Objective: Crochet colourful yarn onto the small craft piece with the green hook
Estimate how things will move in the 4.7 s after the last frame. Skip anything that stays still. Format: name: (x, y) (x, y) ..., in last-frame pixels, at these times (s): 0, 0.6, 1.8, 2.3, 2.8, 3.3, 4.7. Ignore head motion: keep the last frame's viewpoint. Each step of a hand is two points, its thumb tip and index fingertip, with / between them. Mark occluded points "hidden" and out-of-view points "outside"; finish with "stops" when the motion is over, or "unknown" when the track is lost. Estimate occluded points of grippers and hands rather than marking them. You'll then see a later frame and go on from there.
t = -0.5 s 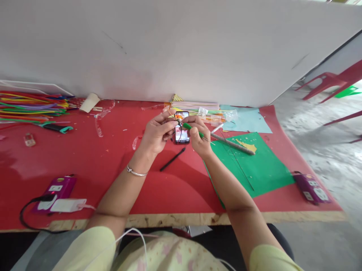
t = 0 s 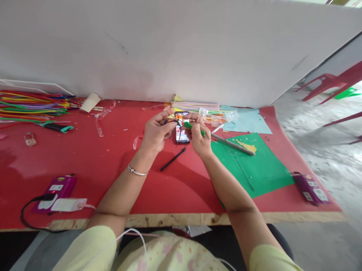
green crochet hook: (193, 129) (192, 127) (192, 126) (192, 129) (192, 131) (192, 132) (199, 136)
small craft piece with black yarn: (176, 121) (176, 121) (176, 120) (176, 121) (176, 122) (174, 127) (172, 134)
left hand: (179, 125)/(175, 113) (180, 123)/(174, 111) (180, 122)/(173, 109) (179, 125)/(176, 114) (179, 126)/(176, 115) (176, 129)/(177, 121) (171, 134)/(177, 128)

